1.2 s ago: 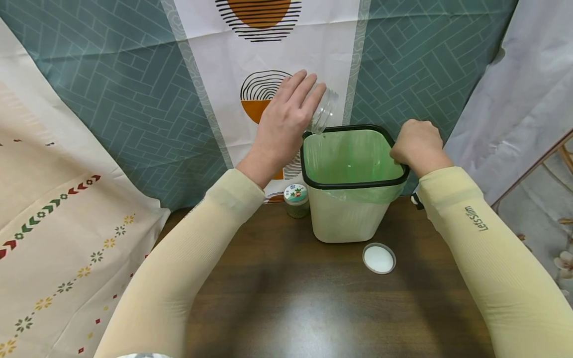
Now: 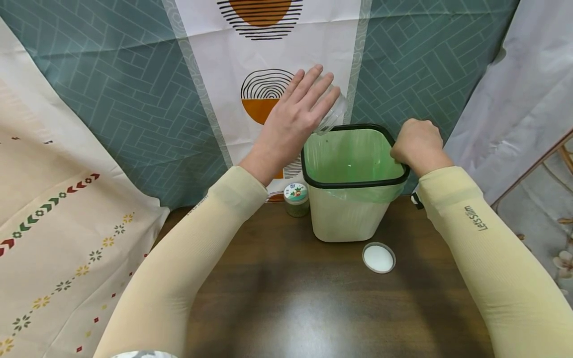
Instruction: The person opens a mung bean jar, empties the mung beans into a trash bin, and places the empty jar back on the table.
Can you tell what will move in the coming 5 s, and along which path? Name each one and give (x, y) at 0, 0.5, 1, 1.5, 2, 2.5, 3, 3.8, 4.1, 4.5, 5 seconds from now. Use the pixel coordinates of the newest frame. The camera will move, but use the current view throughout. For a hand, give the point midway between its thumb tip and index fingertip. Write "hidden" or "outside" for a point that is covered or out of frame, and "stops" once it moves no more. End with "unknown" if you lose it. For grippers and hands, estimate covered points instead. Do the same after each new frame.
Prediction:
clear plastic jar: (325, 107) (327, 108) (328, 108) (328, 111) (321, 113) (308, 113) (277, 122) (257, 174) (258, 187) (262, 191) (268, 195)
left hand: (322, 94) (325, 95) (326, 97) (324, 99) (316, 103) (307, 112) (273, 122) (255, 174) (256, 187) (260, 193) (264, 196)

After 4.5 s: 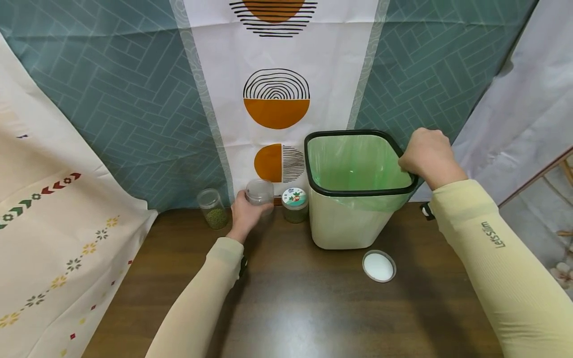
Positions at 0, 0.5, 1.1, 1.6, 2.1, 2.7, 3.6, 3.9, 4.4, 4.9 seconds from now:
left hand: (257, 197) (262, 201) (261, 205) (256, 203) (250, 186) (240, 181) (252, 203) (259, 210) (271, 217) (289, 216)
right hand: (409, 159) (410, 163) (411, 165) (409, 166) (402, 166) (389, 134) (348, 217) (333, 244) (328, 260) (327, 267)

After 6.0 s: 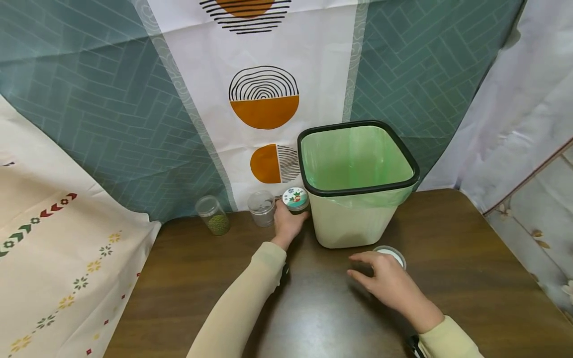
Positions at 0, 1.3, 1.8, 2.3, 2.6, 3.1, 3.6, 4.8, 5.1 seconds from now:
clear plastic jar of mung beans: (296, 206) (259, 233) (281, 253) (294, 258) (300, 258) (305, 261) (307, 259) (299, 260) (299, 258)
jar lid with cartoon label: (295, 197) (258, 220) (282, 240) (301, 249) (311, 251) (316, 254) (316, 251) (311, 255) (311, 253)
left hand: (294, 207) (260, 230) (282, 250) (297, 255) (303, 256) stops
right hand: (347, 266) (333, 258) (331, 250) (330, 243) (319, 246) (312, 253) (310, 252) (309, 256) (310, 251)

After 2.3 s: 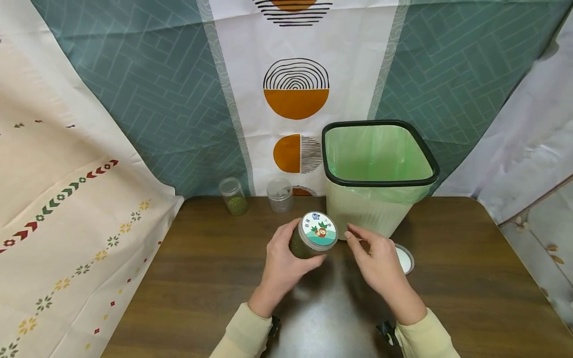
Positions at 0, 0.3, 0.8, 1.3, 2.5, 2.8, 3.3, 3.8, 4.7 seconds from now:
clear plastic jar of mung beans: (311, 238) (317, 239) stops
jar lid with cartoon label: (319, 230) (327, 232) (332, 236) (333, 233) (328, 235) (329, 234) stops
right hand: (345, 230) (333, 232) (326, 237) (325, 235) (324, 239) (325, 235) (326, 233) stops

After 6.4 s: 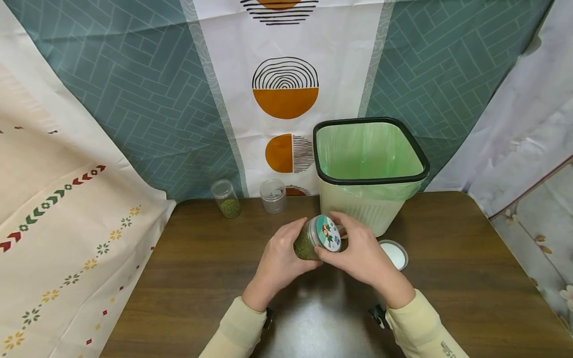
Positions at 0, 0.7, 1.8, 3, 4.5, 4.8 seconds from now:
clear plastic jar of mung beans: (312, 240) (313, 240) (314, 241) (308, 241) (294, 237) (294, 237)
jar lid with cartoon label: (328, 234) (327, 233) (329, 233) (334, 234) (350, 259) (353, 259)
left hand: (312, 241) (312, 241) (313, 242) (306, 243) (292, 240) unknown
right hand: (320, 232) (320, 231) (320, 235) (328, 231) (345, 258) (350, 259)

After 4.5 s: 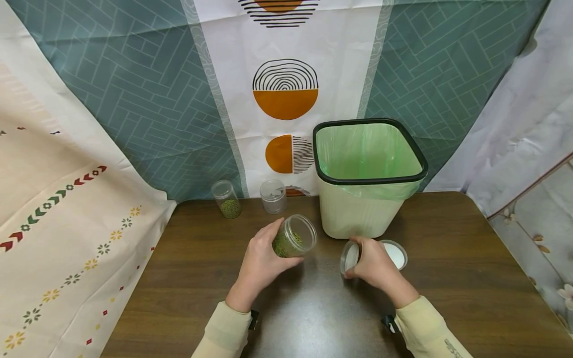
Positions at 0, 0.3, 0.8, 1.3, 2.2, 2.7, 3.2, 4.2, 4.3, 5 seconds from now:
clear plastic jar of mung beans: (294, 237) (294, 237) (295, 237) (293, 237) (283, 219) (279, 197) (274, 165) (285, 151) (287, 148) (313, 126)
right hand: (345, 258) (350, 259) (353, 267) (354, 268) (348, 236) (369, 191) (414, 128) (415, 150) (415, 152) (422, 154)

